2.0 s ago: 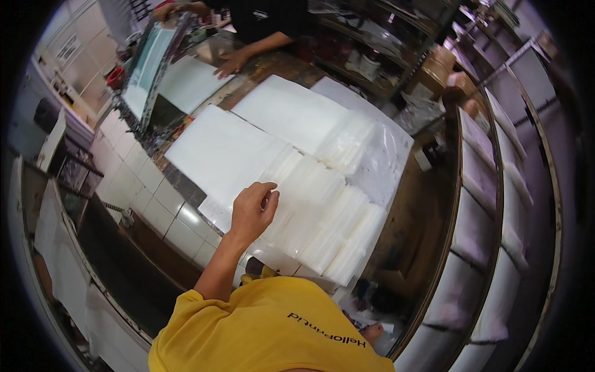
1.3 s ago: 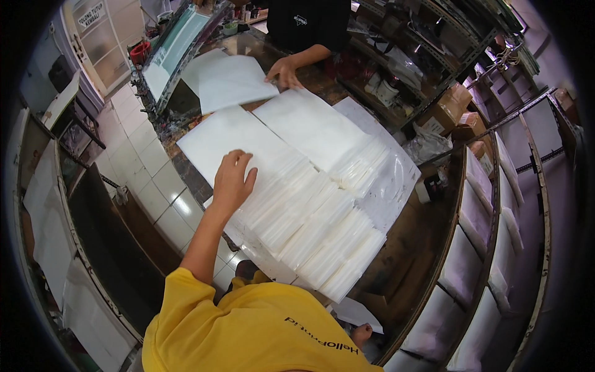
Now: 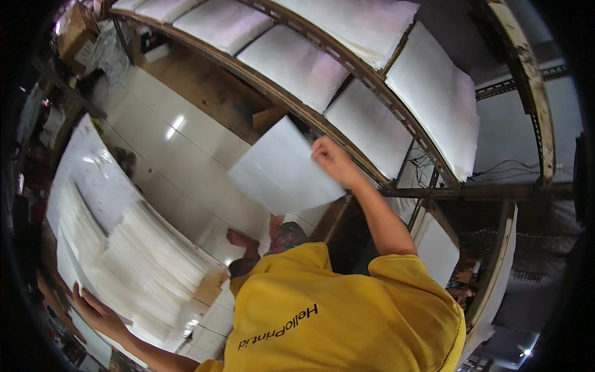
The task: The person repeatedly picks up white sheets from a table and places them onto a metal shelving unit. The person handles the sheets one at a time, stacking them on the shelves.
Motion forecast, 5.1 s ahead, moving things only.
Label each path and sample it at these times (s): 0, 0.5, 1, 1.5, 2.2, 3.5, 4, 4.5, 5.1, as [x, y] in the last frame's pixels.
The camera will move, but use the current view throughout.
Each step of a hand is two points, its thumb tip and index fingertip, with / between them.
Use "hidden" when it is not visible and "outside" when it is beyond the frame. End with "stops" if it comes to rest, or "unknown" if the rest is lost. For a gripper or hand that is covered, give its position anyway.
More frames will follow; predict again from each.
translucent white plastic sheet: [284, 169] [382, 119] [393, 127] [392, 131] [365, 119] hidden hidden hidden hidden
translucent white plastic sheet: [79, 274] [145, 200] [254, 180] [272, 191] [278, 170] [370, 133] [383, 131] stops
translucent white plastic sheet: hidden hidden hidden hidden hidden hidden [92, 345] [98, 337] [106, 317]
left hand: [82, 292]/[72, 284] [184, 219]/[163, 214] [255, 197]/[254, 189] [263, 207]/[261, 201] [278, 202]/[275, 196] [263, 237]/[260, 227] [205, 269]/[195, 261] [130, 320]/[125, 320] [141, 314]/[137, 314]
right hand: [314, 155]/[314, 151] [427, 111]/[421, 111] [432, 122]/[435, 114] [435, 124]/[436, 119] [308, 162]/[303, 157] [405, 151]/[408, 154] [411, 149]/[414, 149] [325, 147]/[324, 145] [159, 307]/[149, 293]

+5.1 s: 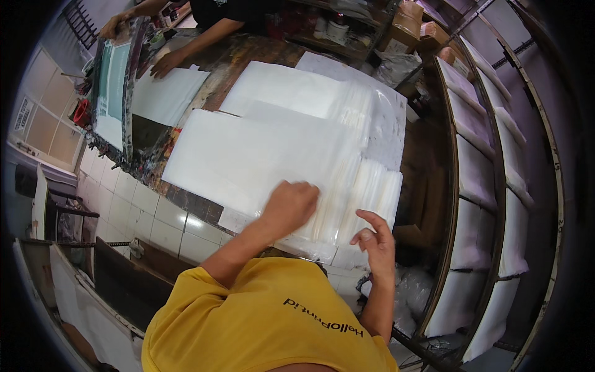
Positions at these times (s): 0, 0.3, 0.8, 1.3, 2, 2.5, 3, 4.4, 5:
translucent white plastic sheet: [293, 153] [356, 209] [421, 302] hidden outside hidden hidden hidden hidden
translucent white plastic sheet: hidden hidden hidden hidden hidden hidden [183, 98] [377, 286] hidden
left hand: [313, 201]/[313, 197] [343, 259]/[342, 255] [367, 254]/[367, 253] [379, 289]/[379, 288] [378, 312]/[379, 309] [373, 312]/[375, 309] [326, 261]/[328, 254] [332, 292]/[346, 287] [331, 276]/[343, 270]
right hand: [365, 229]/[364, 215] [363, 246]/[365, 237] [473, 304]/[477, 295] unknown

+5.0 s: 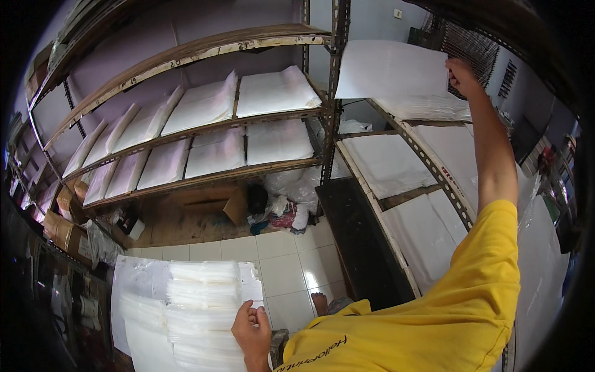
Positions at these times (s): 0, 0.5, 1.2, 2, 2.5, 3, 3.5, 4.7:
translucent white plastic sheet: [392, 71] [403, 93] [410, 95] stops
translucent white plastic sheet: hidden hidden outside outside outside [259, 314] [477, 141] [453, 172]
left hand: [261, 310]/[251, 302] [265, 312]/[257, 307] [258, 336]/[248, 331] outside [240, 369]/[235, 370] [260, 347]/[255, 343] [276, 325]/[274, 323] [316, 313]/[312, 310]
right hand: [446, 63]/[444, 63] [432, 89]/[432, 91] [409, 55]/[407, 53] [197, 277]/[193, 275] [228, 356]/[217, 353] [230, 244]/[223, 232] [521, 104]/[519, 103] [533, 183]/[534, 188]

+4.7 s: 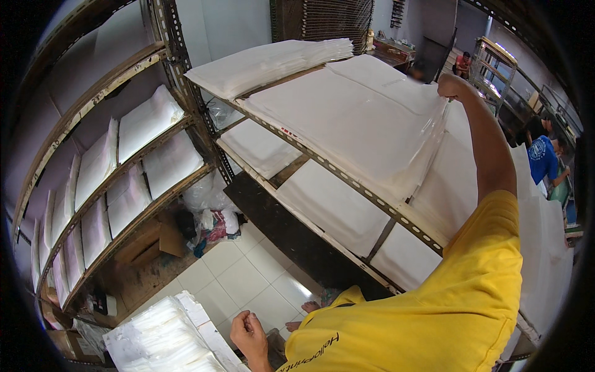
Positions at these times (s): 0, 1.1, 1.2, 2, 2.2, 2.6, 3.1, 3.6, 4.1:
translucent white plastic sheet: hidden hidden hidden outside outside outside [196, 290] [336, 103] [349, 115]
left hand: [251, 316]/[247, 313] outside outside outside outside outside outside outside outside

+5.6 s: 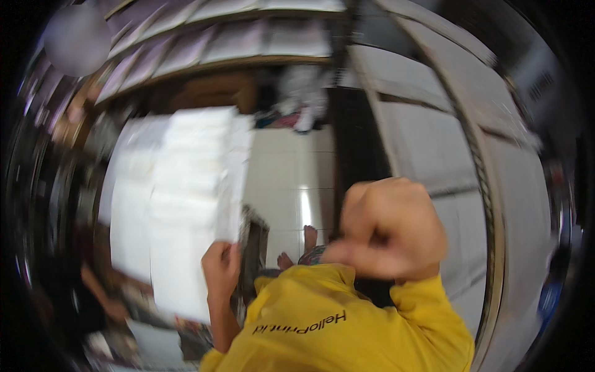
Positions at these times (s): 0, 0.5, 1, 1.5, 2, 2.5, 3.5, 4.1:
translucent white plastic sheet: [156, 344] [156, 344] [181, 297] [239, 279] [399, 190] [519, 155] [496, 204] [490, 207]
left hand: [237, 242]/[234, 248] [190, 262]/[184, 264] [198, 259]/[191, 265] [214, 244]/[213, 244] [281, 257]/[277, 241] [320, 263]/[318, 255] [319, 272]/[315, 263] [315, 275]/[311, 267]
right hand: [339, 241]/[370, 232] [348, 253]/[349, 254] [303, 217]/[311, 220] [213, 247]/[218, 237] [320, 80]/[320, 84] unknown

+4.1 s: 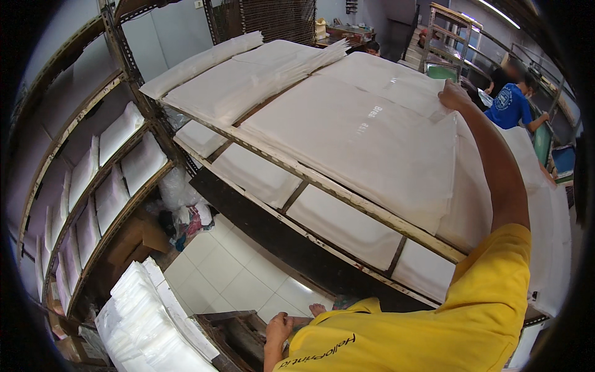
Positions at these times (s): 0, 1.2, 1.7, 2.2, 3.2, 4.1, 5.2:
translucent white plastic sheet: [358, 130] hidden [342, 130] stops
left hand: [292, 318]/[285, 315] [290, 320]/[285, 319] [242, 354]/[233, 354] [243, 353]/[234, 354] stops
right hand: [442, 93]/[449, 86] [91, 307]/[81, 292] [251, 297]/[256, 296] [319, 292]/[322, 296] [321, 290]/[324, 290] stops

